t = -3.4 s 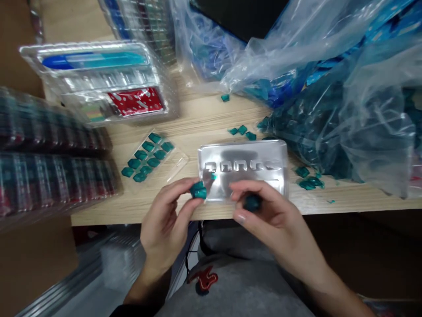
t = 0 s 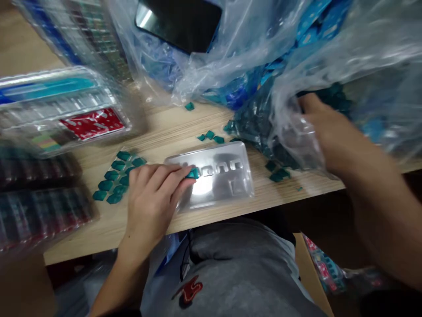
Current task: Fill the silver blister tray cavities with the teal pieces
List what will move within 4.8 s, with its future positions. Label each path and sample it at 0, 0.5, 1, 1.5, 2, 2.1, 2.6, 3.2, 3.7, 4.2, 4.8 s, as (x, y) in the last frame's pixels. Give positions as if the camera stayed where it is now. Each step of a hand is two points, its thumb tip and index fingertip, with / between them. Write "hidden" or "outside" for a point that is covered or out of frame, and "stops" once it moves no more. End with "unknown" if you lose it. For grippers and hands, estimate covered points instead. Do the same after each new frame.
teal piece: (193, 173) (192, 180) (180, 179) stops
bunch of teal pieces: hidden (379, 121) outside outside hidden (306, 162) (234, 183) (250, 181) (247, 211) (289, 199) (276, 188)
teal piece: hidden hidden hidden hidden hidden hidden hidden (188, 183) (199, 205) (179, 202) (208, 172)
left hand: (191, 180)/(198, 163) (198, 196)/(214, 175) unknown

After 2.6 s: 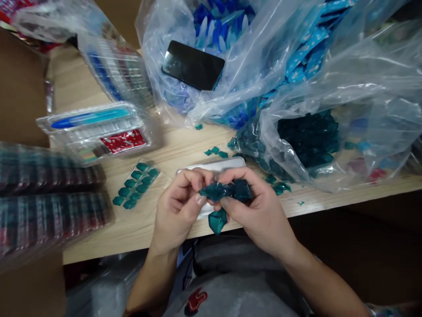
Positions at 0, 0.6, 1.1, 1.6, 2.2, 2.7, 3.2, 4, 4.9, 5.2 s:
bunch of teal pieces: (229, 191) (244, 191) (239, 214) (277, 208) (269, 198) (252, 197) (281, 196) (270, 197) (276, 208) (286, 204)
teal piece: hidden (193, 189) (201, 207) (186, 205) (210, 183) hidden hidden hidden hidden hidden
teal piece: hidden hidden hidden hidden hidden (228, 193) (217, 182) (221, 180) (237, 170) (234, 179)
left hand: (211, 191)/(201, 194) (186, 190)/(181, 188) (206, 207)/(193, 211) (180, 211)/(172, 216) (212, 189)/(219, 178) (224, 208)/(232, 188) (216, 189)/(224, 180) (225, 184)/(224, 175) (235, 180)/(243, 167) (233, 186)/(244, 178)
right hand: (217, 201)/(221, 185) (226, 195)/(217, 180) (218, 205)/(203, 202) (262, 195)/(253, 190) (252, 196)/(247, 186) (230, 197)/(236, 196) (260, 188)/(261, 188) (251, 192)/(249, 187) (256, 201)/(253, 200) (266, 197)/(264, 197)

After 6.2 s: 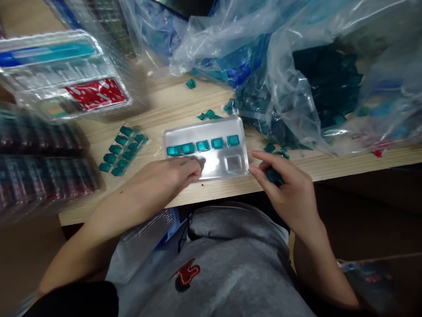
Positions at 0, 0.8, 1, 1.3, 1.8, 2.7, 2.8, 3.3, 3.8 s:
clear silver blister tray: (205, 151) (169, 175) (115, 155) (132, 155) stops
teal piece: (174, 151) (92, 170) (67, 166) hidden hidden hidden hidden hidden hidden
bunch of teal pieces: (274, 176) (241, 160) (232, 155) (192, 158) (192, 173) (229, 162) (229, 160) (213, 154) (214, 171)
teal piece: (203, 145) (137, 162) (91, 147) hidden hidden hidden hidden hidden hidden
teal piece: (189, 148) (117, 166) (81, 157) hidden hidden hidden hidden hidden hidden
teal piece: (218, 143) (167, 158) (104, 139) hidden hidden hidden hidden hidden hidden
teal piece: (233, 140) (187, 151) (111, 128) hidden hidden hidden hidden hidden hidden
teal piece: hidden hidden hidden hidden (189, 171) (170, 151) (170, 151) (175, 148) (175, 148)
teal piece: hidden hidden hidden hidden hidden (212, 156) (212, 154) (187, 148) (190, 167)
left hand: (199, 175)/(197, 181) (138, 194)/(155, 183) (111, 168)/(113, 153) (127, 168)/(111, 146) (182, 179)/(188, 156) (174, 160)/(174, 141) (173, 158)/(174, 140) (182, 159)/(175, 132) (184, 172)/(187, 158)

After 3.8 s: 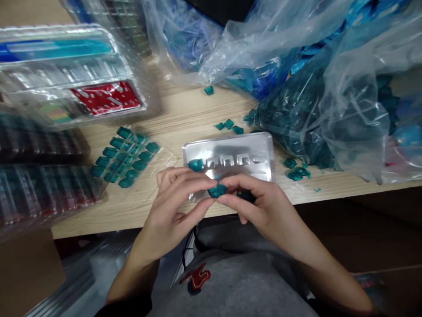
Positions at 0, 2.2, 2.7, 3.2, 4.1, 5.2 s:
teal piece: (217, 190) (215, 183) (203, 177) (215, 166) (211, 166) (208, 182)
bunch of teal pieces: hidden hidden hidden (359, 210) (300, 199) (239, 189)
left hand: (209, 194)/(216, 182) (216, 190)/(217, 184) (198, 182)/(208, 169) (208, 170)/(218, 163) (205, 170)/(218, 164) (212, 197)/(217, 175)

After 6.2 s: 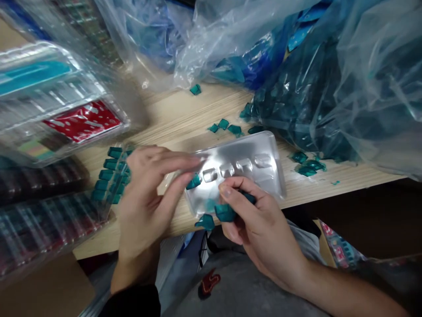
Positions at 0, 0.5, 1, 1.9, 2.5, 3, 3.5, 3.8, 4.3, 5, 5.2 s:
teal piece: (206, 222) (218, 225) (206, 186) (263, 231) (220, 224) (222, 181) (213, 191) (213, 191) (213, 191) hidden hidden
bunch of teal pieces: (234, 206) (251, 214) (272, 203) (288, 246) (291, 223) (294, 227) (293, 231) (263, 246) (271, 236) (314, 188) hidden
teal piece: hidden hidden hidden hidden hidden hidden (207, 213) (211, 242) (235, 229) (227, 174) (228, 169)
left hand: (189, 178)/(200, 172) (209, 221)/(220, 201) (196, 190)/(196, 171) (231, 217)/(253, 218) (202, 216)/(213, 213) (202, 189)/(217, 178) (206, 222)/(219, 216) (207, 247)/(211, 252) (220, 242)/(230, 264) (222, 185)/(232, 178) (229, 180)/(234, 178)
right hand: (219, 183)/(222, 193) (222, 216)/(228, 203) (239, 194)/(235, 190) (247, 237)/(221, 185) (251, 209)/(244, 203) (254, 223)/(246, 205) (266, 226)/(260, 219) (237, 249)/(233, 250) (248, 232)/(244, 238) (283, 185)/(279, 169) (288, 194)/(280, 161)

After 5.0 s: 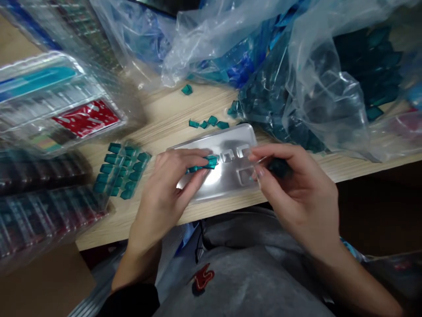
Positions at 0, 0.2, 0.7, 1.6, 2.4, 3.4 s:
teal piece: hidden (271, 167) (247, 193) (228, 161) (228, 156) (228, 156)
small clump of teal pieces: hidden hidden hidden hidden (338, 197) (271, 204)
left hand: (205, 171)/(212, 163) (212, 167)/(216, 164) (239, 199)/(248, 186) (233, 167)/(248, 145) (212, 185)/(231, 168) (244, 192)/(249, 197)
right hand: (256, 168)/(248, 152) (260, 176)/(251, 146) (248, 193)/(237, 131) (287, 121)/(279, 106) (311, 208)/(333, 197) (255, 222)/(284, 212)

